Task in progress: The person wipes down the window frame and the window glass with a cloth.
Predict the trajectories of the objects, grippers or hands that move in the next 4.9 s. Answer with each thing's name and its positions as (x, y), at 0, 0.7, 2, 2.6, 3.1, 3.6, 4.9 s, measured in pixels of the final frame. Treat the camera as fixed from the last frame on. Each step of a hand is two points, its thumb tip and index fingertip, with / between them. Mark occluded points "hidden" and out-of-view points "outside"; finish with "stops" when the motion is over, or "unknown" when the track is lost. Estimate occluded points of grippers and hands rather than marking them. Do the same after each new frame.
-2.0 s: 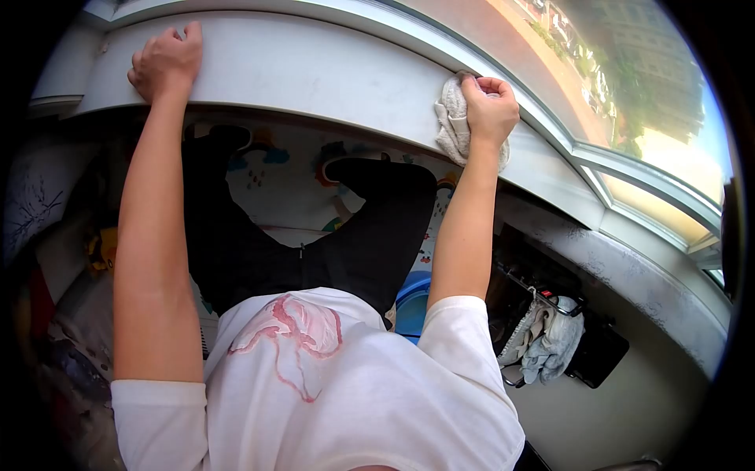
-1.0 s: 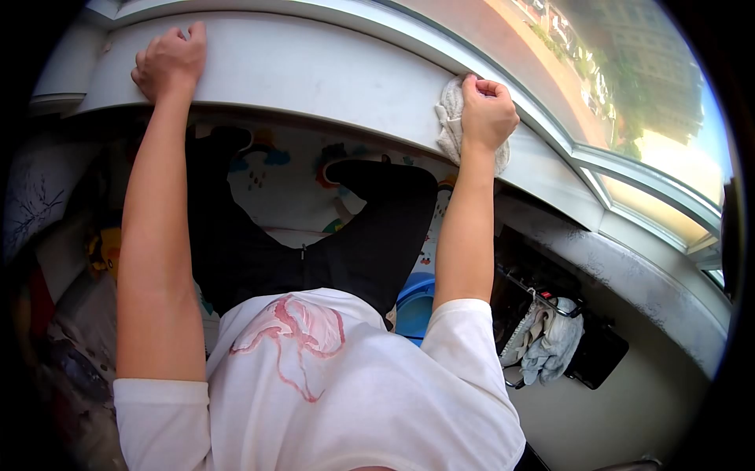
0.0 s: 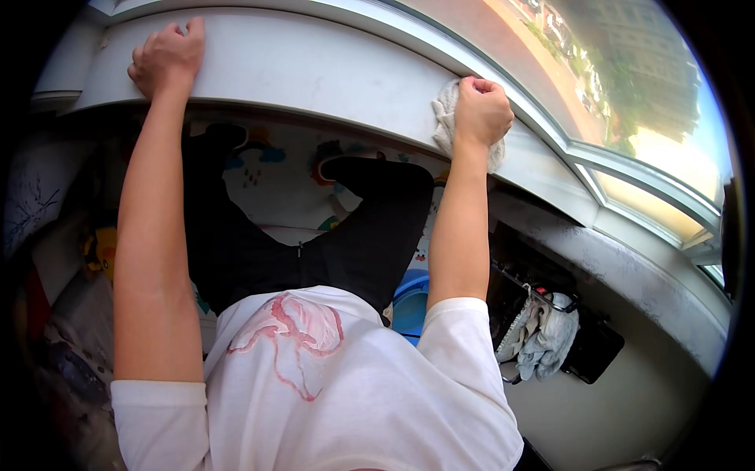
left hand: (191, 26)/(177, 38) (191, 26)/(177, 38) (192, 26)/(179, 38) (185, 33)/(176, 44) (91, 102)/(100, 98) unknown

